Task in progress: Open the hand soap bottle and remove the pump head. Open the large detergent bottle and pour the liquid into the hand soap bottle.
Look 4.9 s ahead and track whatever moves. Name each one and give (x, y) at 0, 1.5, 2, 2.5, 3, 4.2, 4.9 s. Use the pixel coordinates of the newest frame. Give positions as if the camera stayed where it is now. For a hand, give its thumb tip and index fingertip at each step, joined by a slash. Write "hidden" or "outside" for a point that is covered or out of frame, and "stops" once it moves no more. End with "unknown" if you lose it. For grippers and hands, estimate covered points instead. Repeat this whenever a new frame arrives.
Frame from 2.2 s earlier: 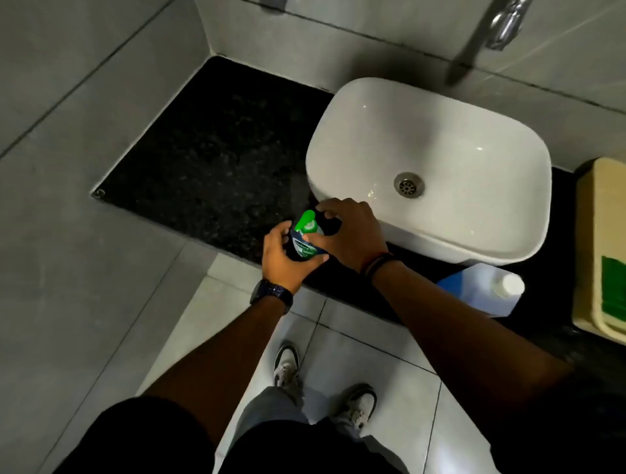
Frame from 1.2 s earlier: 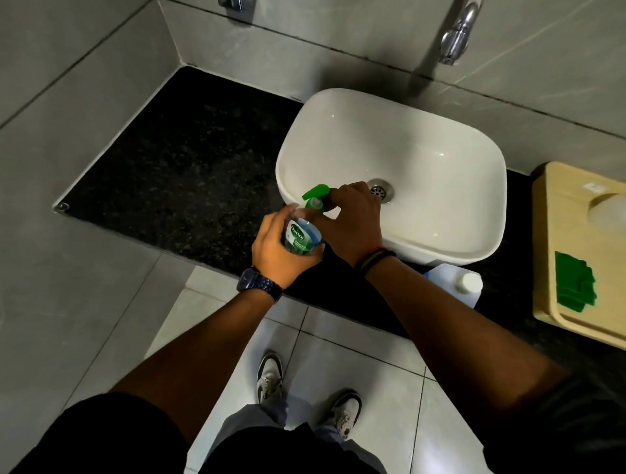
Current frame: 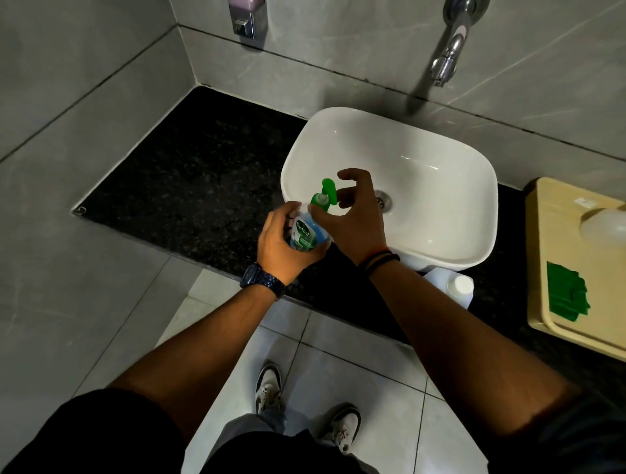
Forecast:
clear Dettol hand soap bottle: (308, 232) (310, 226) (300, 221) (271, 235) (266, 241) (268, 246) (268, 246)
green pump head with tube: (324, 196) (328, 190) (377, 147) (340, 232) (320, 266) (320, 277) (320, 277)
left hand: (328, 244)/(299, 206) (331, 241)/(304, 201) (320, 238)/(292, 203) (289, 249)/(260, 222) (283, 255)/(256, 230) (440, 274)/(435, 248) (466, 291)/(455, 276)
right hand: (309, 205)/(337, 175) (315, 202)/(349, 172) (361, 153)/(416, 132) (336, 238)/(354, 208) (320, 271)/(320, 247) (473, 293)/(493, 266) (435, 314)/(444, 274)

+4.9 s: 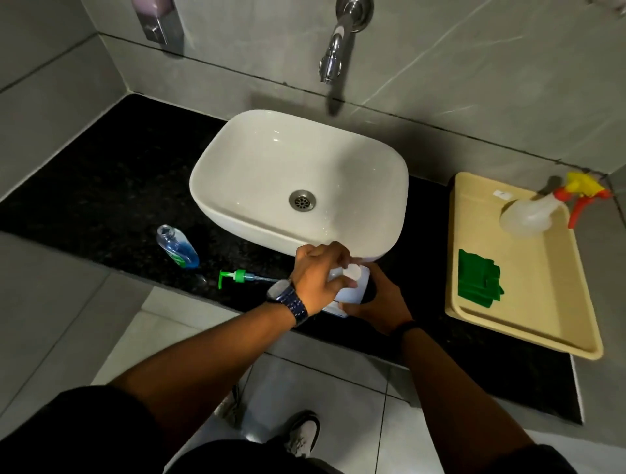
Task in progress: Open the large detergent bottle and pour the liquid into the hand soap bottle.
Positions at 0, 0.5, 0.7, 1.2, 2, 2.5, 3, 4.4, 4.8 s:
clear Dettol hand soap bottle: (178, 247) (178, 247) (178, 247) (178, 247) (178, 247) (178, 247) (177, 246) (285, 60) (310, 57)
large bottle of blue detergent: (349, 288) (345, 286) (351, 291) (350, 287) (343, 285) (344, 287) (342, 286) outside outside
white bottle cap: (352, 273) (352, 271) (355, 272) (356, 271) (291, 296) (286, 301) stops
left hand: (355, 278)/(345, 264) (362, 280)/(350, 245) (373, 283)/(371, 250) (365, 281)/(358, 260) (289, 300)/(298, 279) (285, 284)/(276, 274) (197, 261)/(159, 240) (309, 97)/(262, 28) (336, 94)/(287, 17)
right hand: (339, 305)/(350, 265) (338, 307)/(351, 264) (338, 303)/(351, 264) (338, 309)/(350, 270) (338, 305)/(353, 269) (340, 306)/(355, 270) (337, 305)/(351, 271) (414, 10)/outside (416, 33)/outside

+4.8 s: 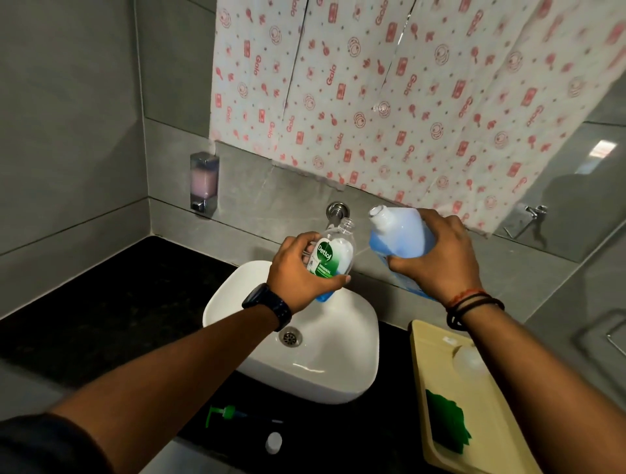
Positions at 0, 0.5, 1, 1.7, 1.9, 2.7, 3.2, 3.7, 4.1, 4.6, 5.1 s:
clear Dettol hand soap bottle: (332, 257) (342, 260) (345, 262) (344, 258) (344, 259) (346, 258) (346, 259) (346, 257) stops
large bottle of blue detergent: (403, 244) (403, 233) (404, 234) (404, 229) (404, 229) (407, 225) (407, 226) stops
left hand: (348, 279)/(320, 238) (360, 282)/(331, 237) (363, 281)/(333, 237) (362, 278)/(334, 235) (362, 279)/(334, 235) (363, 280)/(335, 234) (363, 279)/(335, 235) (365, 279)/(336, 235) stops
right hand: (388, 259)/(409, 213) (395, 262)/(413, 214) (399, 262)/(416, 211) (401, 259)/(416, 207) (402, 259)/(415, 205) (405, 257)/(417, 201) stops

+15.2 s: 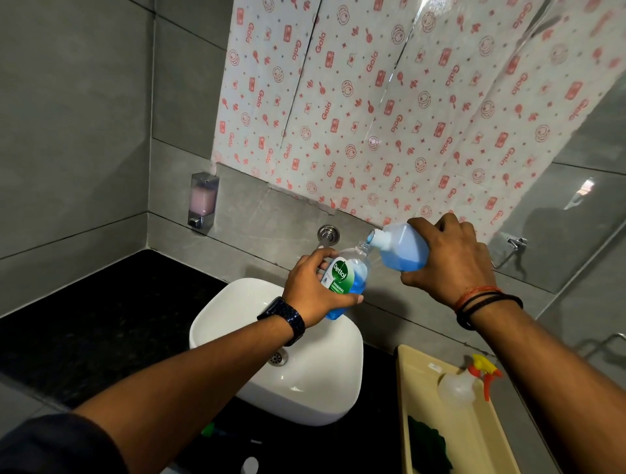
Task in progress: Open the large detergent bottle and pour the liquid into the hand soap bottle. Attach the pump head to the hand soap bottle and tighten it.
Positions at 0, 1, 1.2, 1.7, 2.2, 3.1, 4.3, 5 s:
clear Dettol hand soap bottle: (345, 277) (155, 357) (148, 370) (151, 382) (149, 387) (150, 390) (240, 308) (256, 306)
green pump head with tube: (208, 430) (208, 430) (208, 430) (208, 430) (208, 430) (207, 429) (255, 256) (269, 272)
large bottle of blue detergent: (402, 247) (310, 415) (303, 432) (307, 438) (306, 442) stops
left hand: (363, 298)/(339, 255) (170, 372)/(147, 343) (164, 384)/(140, 357) (165, 398)/(147, 370) (164, 404)/(144, 374) (167, 405)/(142, 378) (254, 327)/(234, 288) (269, 324)/(253, 281)
right hand: (401, 276)/(412, 225) (307, 430)/(317, 387) (300, 453)/(311, 408) (309, 467)/(315, 419) (305, 466)/(315, 423) (208, 434)/(208, 424) (247, 264)/(252, 259) (261, 283)/(266, 274)

